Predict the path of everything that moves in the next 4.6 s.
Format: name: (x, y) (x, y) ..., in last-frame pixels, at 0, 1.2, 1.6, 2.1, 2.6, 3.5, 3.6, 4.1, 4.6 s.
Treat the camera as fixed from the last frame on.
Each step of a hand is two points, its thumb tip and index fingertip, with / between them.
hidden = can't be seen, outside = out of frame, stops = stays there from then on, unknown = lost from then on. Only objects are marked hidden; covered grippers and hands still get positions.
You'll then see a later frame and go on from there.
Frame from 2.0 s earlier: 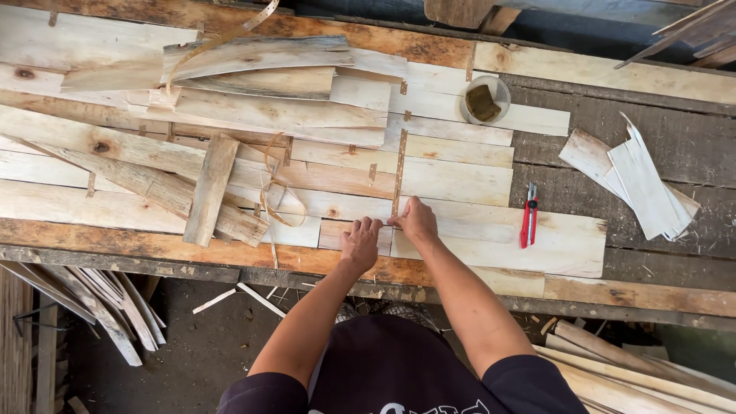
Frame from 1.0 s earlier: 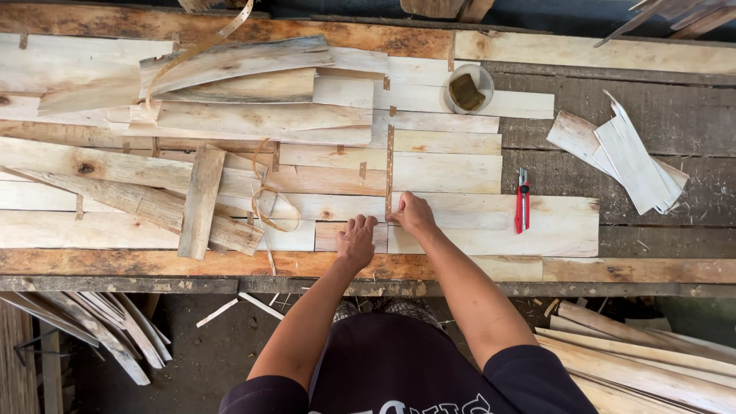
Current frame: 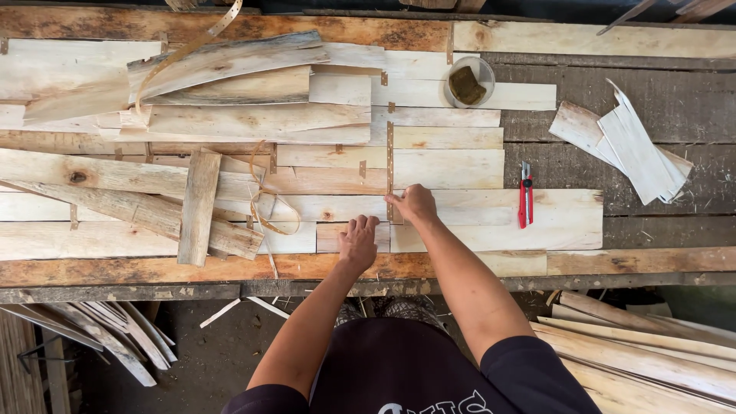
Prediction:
left hand: (373, 246)/(375, 223) (372, 246)/(375, 222) (373, 247)/(376, 226) (375, 247)/(378, 227) (374, 248)/(378, 227) (375, 248)/(375, 229) (375, 247)/(376, 230) (368, 242)/(369, 233) (303, 232)/(298, 227)
right hand: (383, 199)/(405, 209) (385, 214)/(404, 208) (388, 211)/(404, 206) (398, 226)/(406, 211) (401, 230)/(401, 215) (443, 224)/(442, 215) (430, 224)/(428, 213) (393, 225)/(394, 217) (356, 221)/(364, 221)

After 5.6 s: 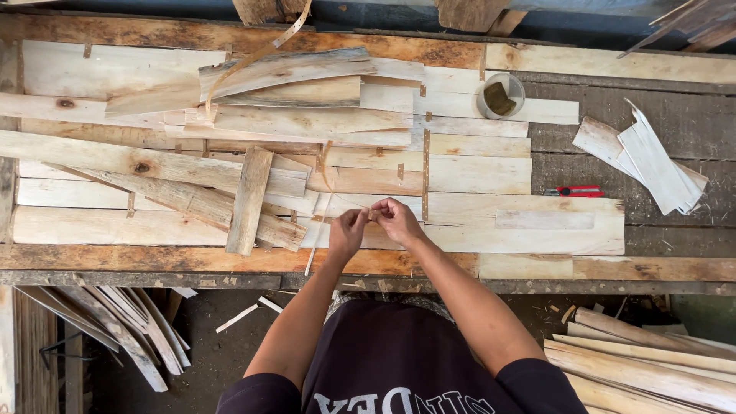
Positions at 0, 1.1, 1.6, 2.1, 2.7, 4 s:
long curled brown paper tape: (351, 209) (359, 203) (371, 214) (377, 212) (318, 215) (318, 215)
short brown paper tape strip: hidden hidden hidden hidden (402, 219) (438, 172)
left hand: (366, 210)/(365, 216) (369, 210)/(370, 218) (370, 224)/(374, 230) (373, 214)/(373, 215) (337, 189)/(343, 156) (434, 185)/(438, 198)
right hand: (372, 215)/(373, 210) (371, 221)/(375, 222) (390, 208)/(386, 195) (378, 212)/(380, 211) (405, 189)/(398, 184) (481, 166)/(476, 162)

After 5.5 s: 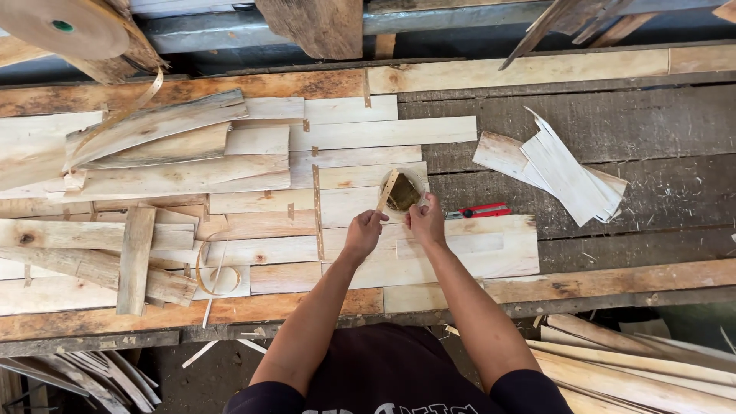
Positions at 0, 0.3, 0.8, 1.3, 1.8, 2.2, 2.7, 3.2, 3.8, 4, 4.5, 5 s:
short brown paper tape strip: (386, 192) (391, 193) (404, 195) (408, 180) (411, 182) (396, 198) (389, 211) (387, 217) (386, 223) (385, 245) (339, 289) (322, 293)
left hand: (378, 211)/(386, 222) (381, 212)/(390, 222) (393, 211)/(393, 225) (400, 190)/(389, 202) (395, 196)/(385, 203) (387, 216)/(381, 226) (378, 232)/(375, 242) (372, 240)/(369, 253) (369, 248)/(366, 261) (371, 270)/(366, 280) (339, 318)/(337, 322) (329, 326)/(328, 330)
right hand: (410, 204)/(420, 194) (420, 200)/(426, 197) (407, 187)/(410, 190) (395, 193)/(424, 173) (397, 190)/(431, 175) (399, 186)/(426, 178) (398, 189)/(416, 185) (415, 176)/(420, 175) (410, 204)/(412, 201) (401, 211)/(403, 209) (333, 258)/(339, 256) (312, 264)/(317, 264)

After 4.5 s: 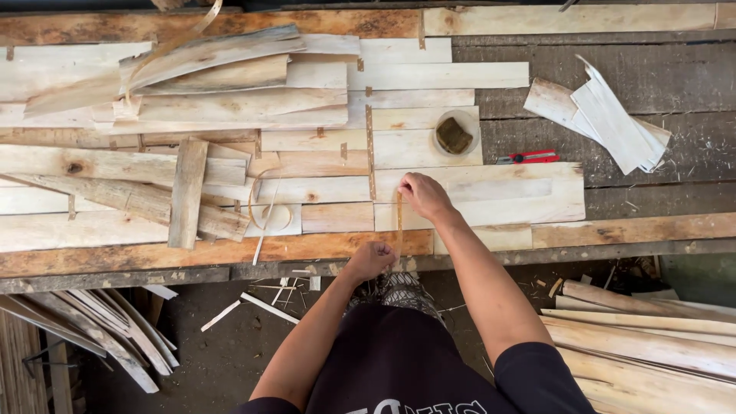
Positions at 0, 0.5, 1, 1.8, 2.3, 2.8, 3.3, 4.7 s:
short brown paper tape strip: (399, 224) (378, 230) stops
left hand: (394, 256)/(391, 260) (382, 265)/(380, 270) (379, 263)/(379, 267) (378, 262)/(378, 265) (378, 261)/(377, 265) (378, 260)/(374, 268) (361, 233)/(358, 209) (351, 235)/(358, 211)
right hand: (399, 188)/(404, 188) (372, 199)/(377, 200) (373, 197)/(377, 195) (373, 193)/(380, 193) (372, 199)/(380, 194) (373, 199)/(380, 195) (378, 193)/(381, 189) (372, 195)/(386, 197)

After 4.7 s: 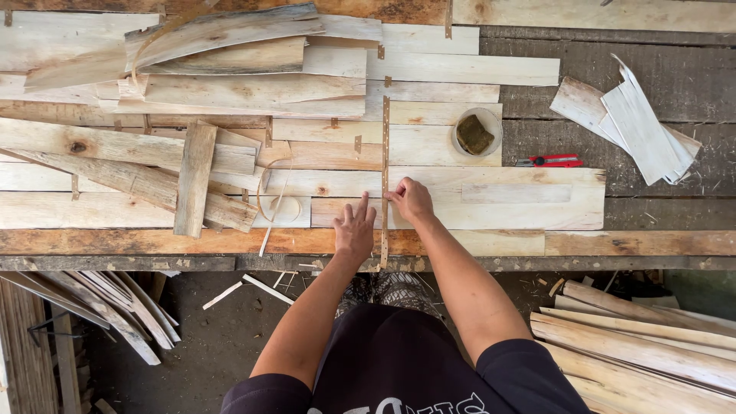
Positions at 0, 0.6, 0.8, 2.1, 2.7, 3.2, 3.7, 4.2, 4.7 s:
right hand: (383, 195)/(398, 197) (381, 197)/(399, 197) (382, 196)/(399, 196) (376, 202)/(399, 192) (378, 194)/(398, 193) (378, 203)/(399, 192) (379, 218)/(396, 195) (382, 236)/(389, 196) (380, 238)/(392, 198)

